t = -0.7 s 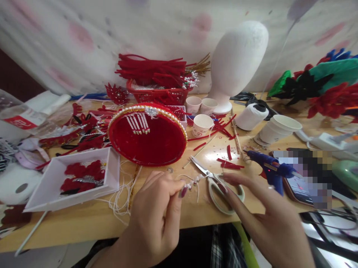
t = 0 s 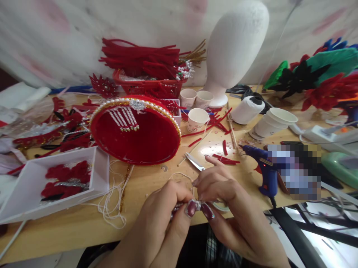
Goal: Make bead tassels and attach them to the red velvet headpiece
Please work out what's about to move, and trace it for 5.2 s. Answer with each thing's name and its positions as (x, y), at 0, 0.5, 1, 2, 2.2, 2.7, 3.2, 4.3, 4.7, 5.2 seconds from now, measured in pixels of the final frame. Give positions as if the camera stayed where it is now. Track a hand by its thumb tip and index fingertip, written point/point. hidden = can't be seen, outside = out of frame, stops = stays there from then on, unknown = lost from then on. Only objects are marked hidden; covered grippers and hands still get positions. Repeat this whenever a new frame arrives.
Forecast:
white bead tassel strip: (197, 205) (192, 198) (198, 197) (194, 200) (199, 196) (194, 197) (193, 194) (196, 186) (186, 185) hidden
left hand: (184, 199)/(193, 210) (181, 196)/(187, 207) (186, 200)/(196, 210) (190, 197)/(186, 214) (185, 202)/(198, 205) (188, 198)/(186, 212) (186, 197)/(193, 207) (181, 187)/(190, 179) (175, 176)/(179, 175) unknown
right hand: (205, 203)/(201, 205) (214, 199)/(208, 205) (209, 185)/(213, 214) (201, 189)/(209, 213) (205, 185)/(214, 211) (200, 185)/(208, 209) (207, 186)/(202, 192) (213, 180)/(210, 189) (210, 179)/(204, 184) unknown

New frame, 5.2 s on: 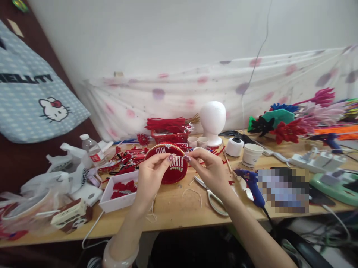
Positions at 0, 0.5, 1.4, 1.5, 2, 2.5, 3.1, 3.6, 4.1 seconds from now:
white bead tassel strip: (177, 162) (175, 164) (174, 156) (174, 155) (174, 154) (173, 154) (176, 153) stops
left hand: (174, 156)/(174, 156) (172, 154)/(171, 153) (172, 150)/(170, 147) (171, 150)/(169, 146) (170, 149)/(168, 145) (169, 148)/(167, 145) (172, 146)/(171, 143) (170, 146)/(169, 143) (173, 143)/(172, 142)
right hand: (187, 157)/(186, 160) (184, 157)/(184, 161) (182, 158)/(182, 152) (182, 157)/(180, 152) (181, 154)/(178, 152) (178, 152)/(178, 151) (182, 153)/(179, 147) (181, 154)/(180, 151) (181, 154)/(180, 151)

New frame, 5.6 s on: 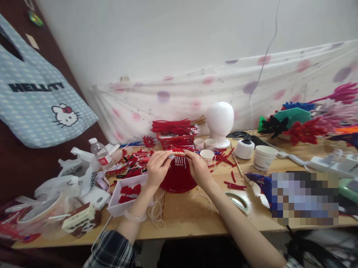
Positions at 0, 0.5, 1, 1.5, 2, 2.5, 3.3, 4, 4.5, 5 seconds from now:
white bead tassel strip: (180, 162) (182, 163) (184, 164) (184, 165) (184, 164) (183, 164) (181, 163) (182, 166) (179, 167) (179, 170)
left hand: (171, 155)/(174, 154) (172, 157)/(174, 155) (177, 162)/(177, 155) (177, 160)/(179, 155) (177, 160)/(179, 155) (177, 160)/(178, 155) (175, 160)/(176, 156) (175, 161)/(177, 157) (157, 174)/(159, 156) (170, 167)/(169, 155)
right hand: (189, 159)/(182, 151) (191, 161)/(182, 151) (195, 162)/(184, 153) (194, 162)/(184, 152) (194, 162)/(184, 152) (193, 161)/(183, 152) (188, 163)/(183, 152) (188, 163)/(184, 153) (188, 164)/(182, 155) (187, 166)/(182, 158)

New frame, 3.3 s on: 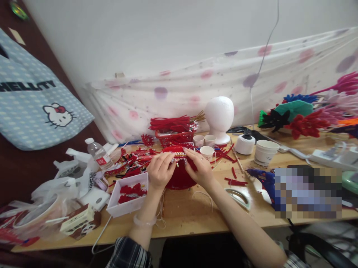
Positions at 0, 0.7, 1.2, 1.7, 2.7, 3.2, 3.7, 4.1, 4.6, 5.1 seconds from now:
white bead tassel strip: (180, 162) (181, 164) (179, 166) (179, 168) (179, 166) (179, 166) (178, 166) (176, 168) (182, 136) (186, 129)
red velvet headpiece: (178, 168) (179, 168) (173, 171) (174, 174) (177, 174) (177, 173) (179, 174) (176, 165) (166, 90) (178, 106)
left hand: (174, 159)/(175, 154) (174, 160)/(176, 155) (156, 173)/(157, 155) (168, 166)/(168, 154) (169, 162)/(175, 157) (169, 160)/(174, 156) (168, 161)/(175, 156) (159, 163)/(169, 157) (160, 123)/(166, 127) (164, 121)/(175, 117)
right hand: (187, 161)/(182, 150) (188, 161)/(183, 151) (187, 162)/(181, 153) (187, 164)/(181, 156) (191, 165)/(181, 155) (190, 165)/(181, 153) (189, 163)/(181, 154) (191, 162)/(179, 156) (198, 121)/(187, 112) (205, 118)/(193, 105)

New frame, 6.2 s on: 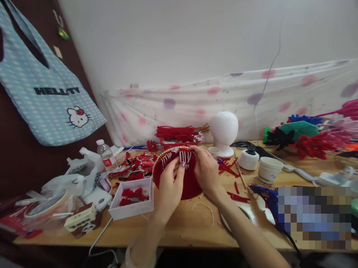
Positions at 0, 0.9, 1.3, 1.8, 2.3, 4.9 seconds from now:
white bead tassel strip: (185, 159) (180, 168) (178, 168) (177, 171) (182, 179) (186, 217)
red velvet headpiece: (178, 173) (176, 185) (175, 185) (178, 180) stops
left hand: (182, 165)/(184, 158) (179, 164)/(180, 164) (176, 164)/(177, 166) (175, 168)/(177, 170) (183, 175)/(184, 181) (187, 210)/(182, 211)
right hand: (198, 157)/(187, 147) (189, 167)/(180, 160) (187, 169)/(178, 160) (186, 171)/(181, 168) (192, 178)/(186, 179) (307, 202)/(326, 208)

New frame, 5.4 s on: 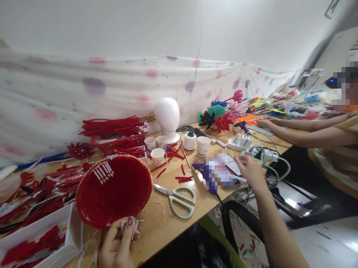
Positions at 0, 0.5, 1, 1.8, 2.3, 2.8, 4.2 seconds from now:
white bead tassel strip: (132, 229) (131, 229) (146, 229) (148, 227) (150, 228) (150, 224) (147, 224)
left hand: (133, 221)/(127, 222) (131, 222)/(126, 224) (143, 226)/(142, 228) (142, 225)/(144, 226) (142, 234)/(149, 225) (144, 231)/(147, 226) (139, 228)/(142, 234)
right hand: (236, 160)/(239, 159) (241, 154)/(240, 151) unknown

